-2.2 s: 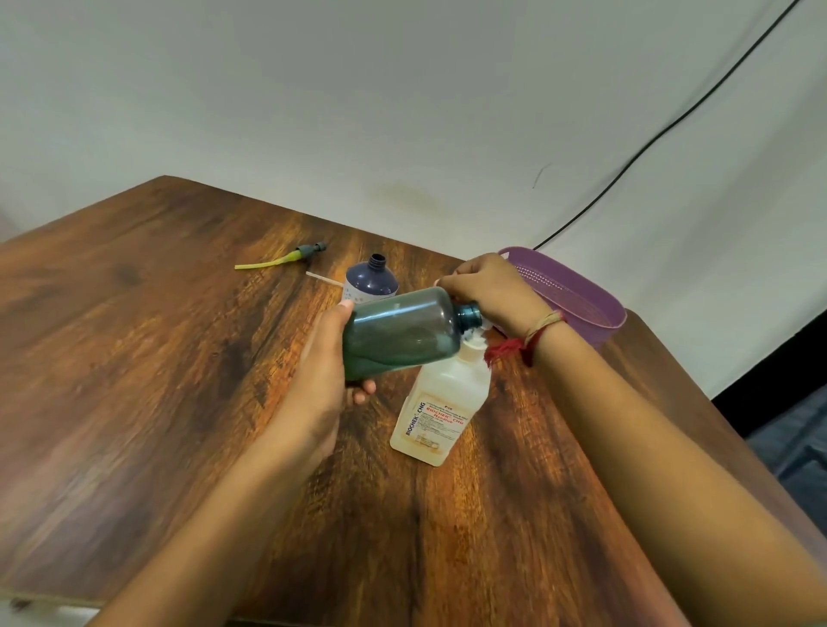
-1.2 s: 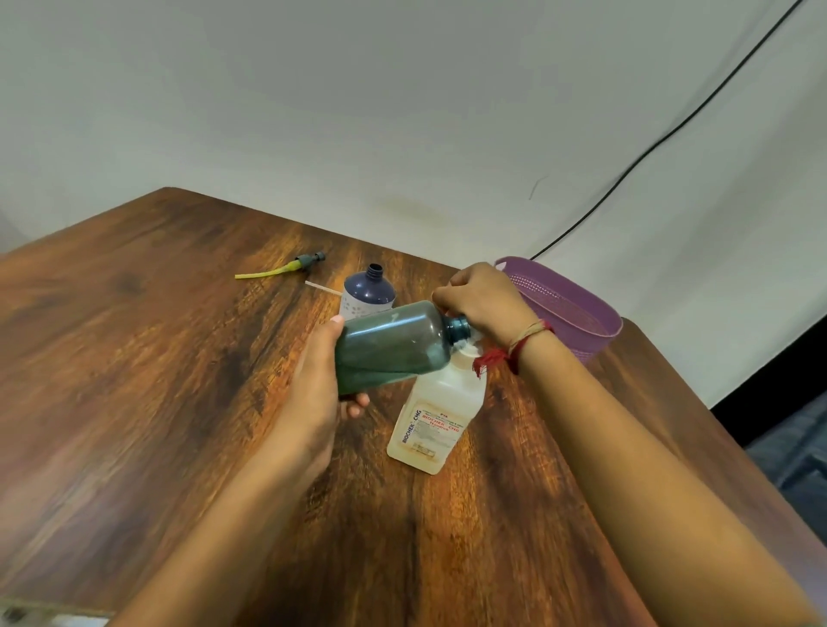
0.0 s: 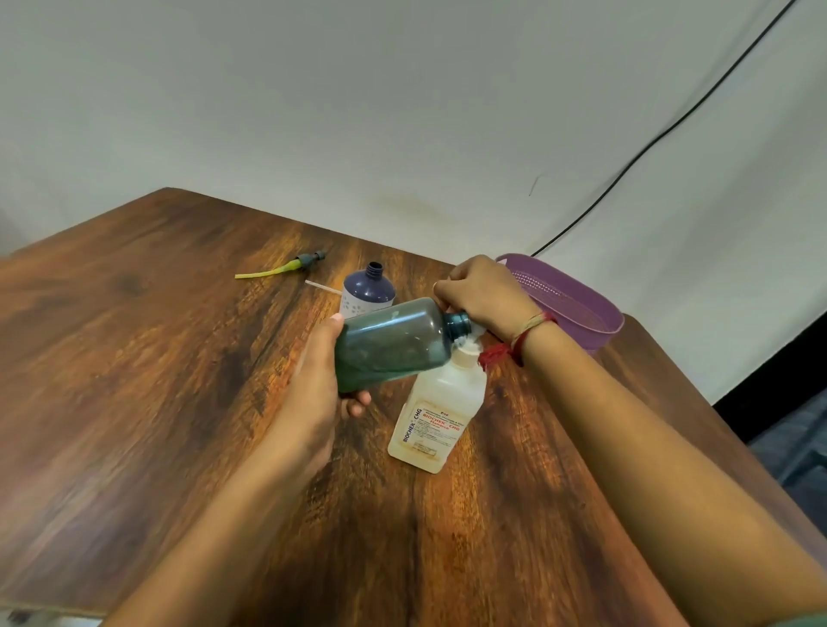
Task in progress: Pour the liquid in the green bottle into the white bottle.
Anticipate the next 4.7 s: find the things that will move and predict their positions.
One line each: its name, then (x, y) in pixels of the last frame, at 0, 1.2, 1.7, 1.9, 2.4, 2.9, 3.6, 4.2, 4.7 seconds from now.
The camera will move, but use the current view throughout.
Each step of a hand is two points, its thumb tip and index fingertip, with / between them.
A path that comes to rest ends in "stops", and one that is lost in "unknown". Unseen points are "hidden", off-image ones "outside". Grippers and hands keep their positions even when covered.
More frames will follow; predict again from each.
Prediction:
left hand: (339, 310)/(365, 329) (306, 302)/(362, 325) (315, 309)/(360, 324) (319, 317)/(365, 328) (317, 314)/(361, 323) (319, 318)/(361, 330) (352, 326)/(361, 321) (356, 320)/(375, 329) (374, 347)/(396, 332)
right hand: (439, 288)/(444, 303) (424, 284)/(431, 309) (426, 277)/(434, 303) (426, 282)/(435, 309) (429, 282)/(439, 305) (423, 285)/(430, 311) (420, 286)/(438, 310) (481, 268)/(451, 294) (452, 349)/(469, 296)

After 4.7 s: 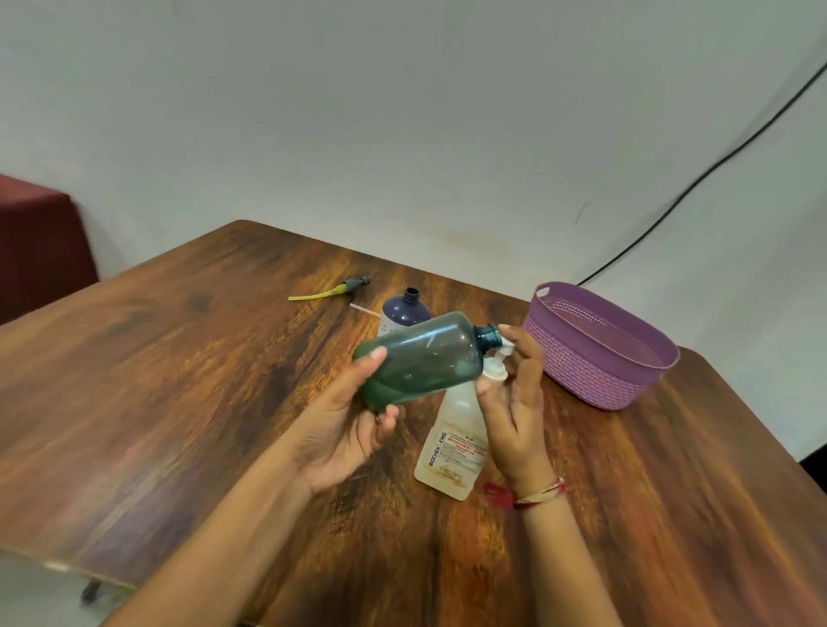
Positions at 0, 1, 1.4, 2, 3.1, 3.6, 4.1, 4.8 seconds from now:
left hand: (394, 366)/(422, 354) (392, 328)/(412, 352) (391, 329)/(418, 348) (401, 340)/(414, 353) (404, 348)/(423, 362) (401, 344)/(412, 355) (398, 336)/(410, 348) (387, 330)/(407, 345)
right hand: (478, 374)/(497, 323) (464, 365)/(495, 321) (462, 361)/(510, 309) (464, 364)/(500, 314) (465, 368)/(498, 337) (471, 358)/(499, 326) (473, 354)/(500, 323) (478, 354)/(494, 334)

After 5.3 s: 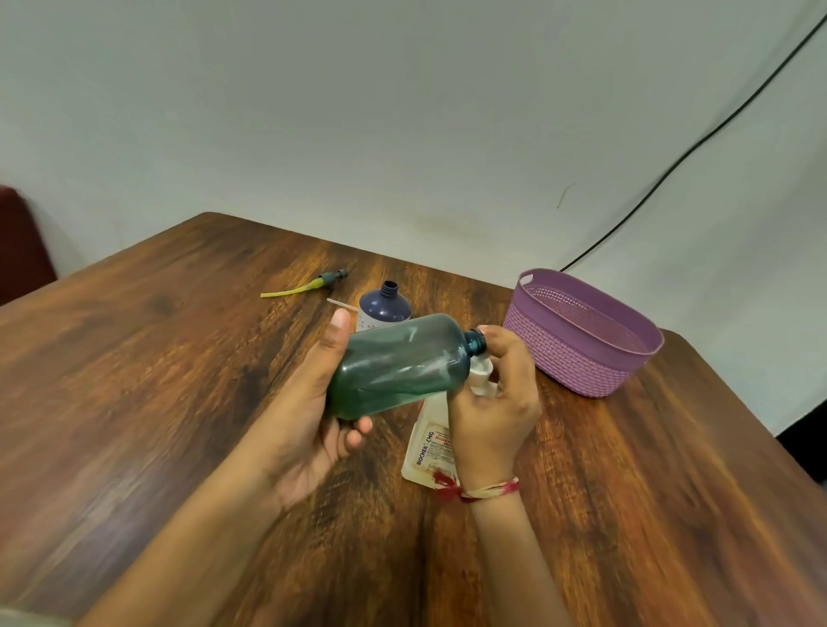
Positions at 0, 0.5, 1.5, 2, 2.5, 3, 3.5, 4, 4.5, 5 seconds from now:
green translucent bottle: (401, 365) (400, 364) (401, 358) (398, 360) (399, 366) (407, 379) (413, 385) (415, 369) (413, 367) (408, 370)
left hand: (347, 319)/(391, 344) (347, 316)/(393, 345) (362, 316)/(407, 355) (356, 320)/(406, 349) (362, 355)/(404, 356) (375, 416)/(403, 375) (429, 436)/(421, 360) (425, 426)/(418, 331) stops
right hand: (454, 355)/(477, 333) (458, 354)/(479, 330) (444, 370)/(490, 318) (447, 364)/(485, 318) (447, 361)/(486, 321) (433, 372)/(506, 296) (427, 385)/(486, 314) (561, 233)/(515, 242) (487, 242)/(465, 254) (455, 277)/(435, 286)

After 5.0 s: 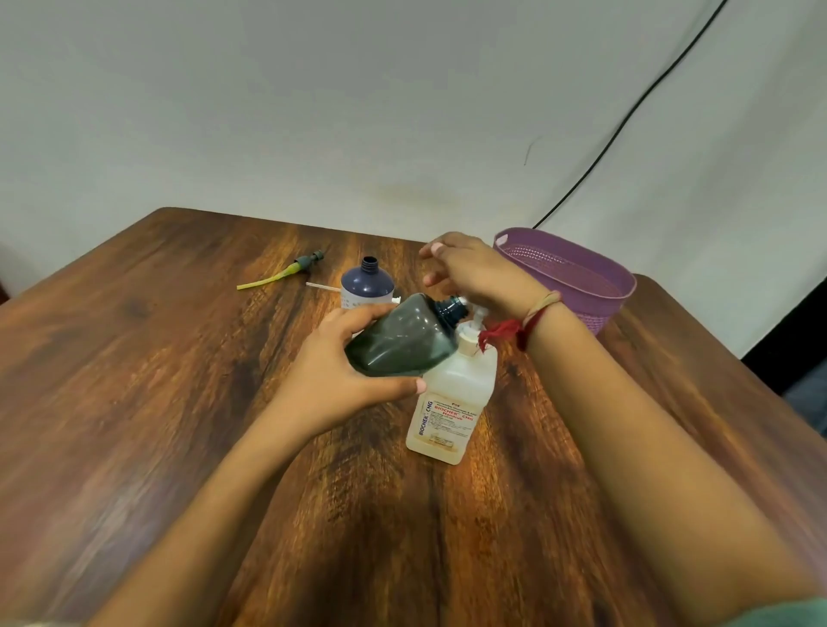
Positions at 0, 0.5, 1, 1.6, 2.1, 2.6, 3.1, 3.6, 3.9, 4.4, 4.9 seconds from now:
green translucent bottle: (403, 340) (397, 339) (390, 337) (392, 349) (387, 337) (387, 338) (390, 338) (386, 341) (389, 338) (396, 339) (398, 350)
left hand: (423, 388)/(403, 303) (419, 379)/(386, 311) (392, 363)/(363, 311) (376, 363)/(383, 331) (332, 313)/(378, 330) (370, 328)/(374, 329) (350, 307)/(379, 328) (347, 324)/(375, 330) (345, 317)/(373, 322) (347, 311)/(382, 319) (355, 320)/(390, 335)
right hand: (435, 244)/(416, 256) (447, 282)/(424, 263) (434, 288)/(411, 273) (436, 295)/(413, 289) (454, 276)/(423, 280) (444, 296)/(414, 295) (443, 283)/(421, 287) (445, 291)/(422, 296) (443, 285)/(418, 295) (445, 288)/(419, 289) (442, 286)/(418, 296)

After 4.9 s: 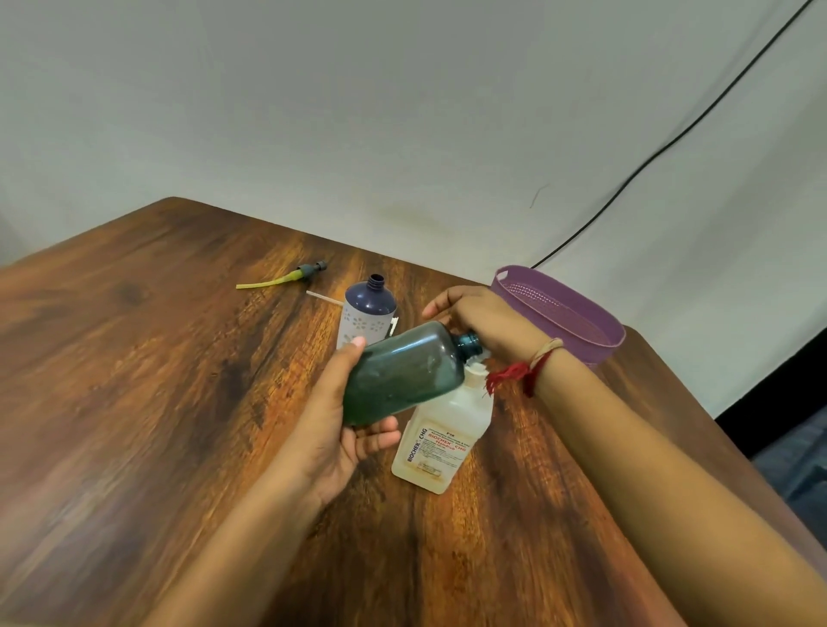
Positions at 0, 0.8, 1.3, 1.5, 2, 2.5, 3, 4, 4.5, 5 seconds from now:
left hand: (367, 336)/(396, 355) (365, 335)/(396, 354) (363, 329)/(398, 348) (358, 335)/(394, 353) (359, 334)/(392, 350) (366, 332)/(396, 348) (368, 330)/(401, 346) (371, 323)/(403, 344) (369, 320)/(401, 340) (363, 319)/(397, 342)
right hand: (449, 313)/(425, 320) (447, 308)/(422, 310) (443, 307)/(418, 318) (446, 309)/(424, 309) (441, 302)/(419, 312) (444, 294)/(425, 307) (440, 295)/(422, 307) (434, 281)/(424, 294) stops

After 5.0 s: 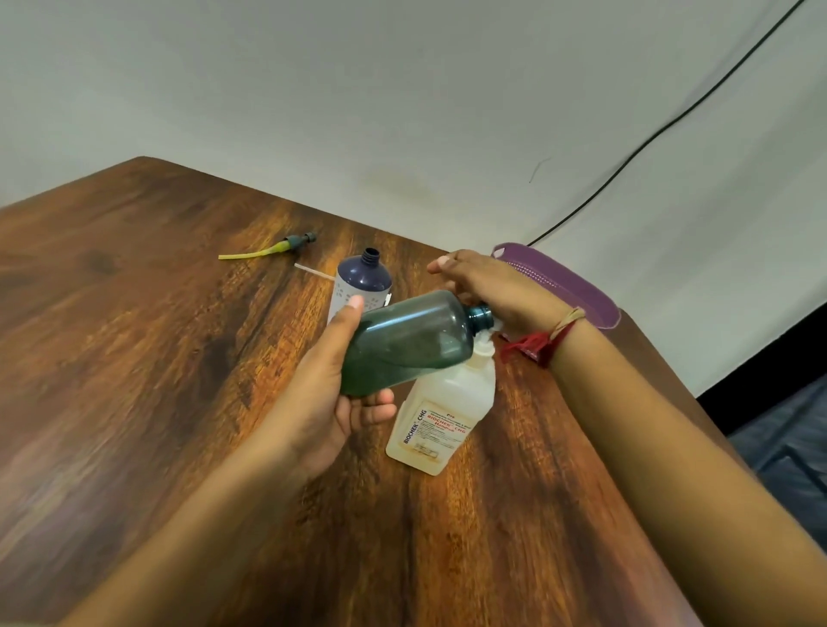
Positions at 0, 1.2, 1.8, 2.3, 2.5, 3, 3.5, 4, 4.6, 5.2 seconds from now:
green translucent bottle: (410, 340) (407, 353) (403, 347) (401, 354) (404, 347) (401, 345) (397, 355) stops
left hand: (361, 296)/(396, 321) (364, 314)/(395, 335) (356, 308)/(388, 327) (358, 315)/(384, 333) (360, 309)/(387, 326) (354, 310)/(385, 326) (351, 315)/(382, 336) (349, 320)/(380, 342) (351, 307)/(380, 325) (353, 312)/(380, 330)
right hand: (438, 256)/(426, 266) (444, 286)/(424, 276) (430, 291)/(411, 285) (434, 300)/(415, 293) (434, 291)/(419, 290) (434, 281)/(416, 291) (440, 304)/(417, 295) (448, 291)/(426, 292) stops

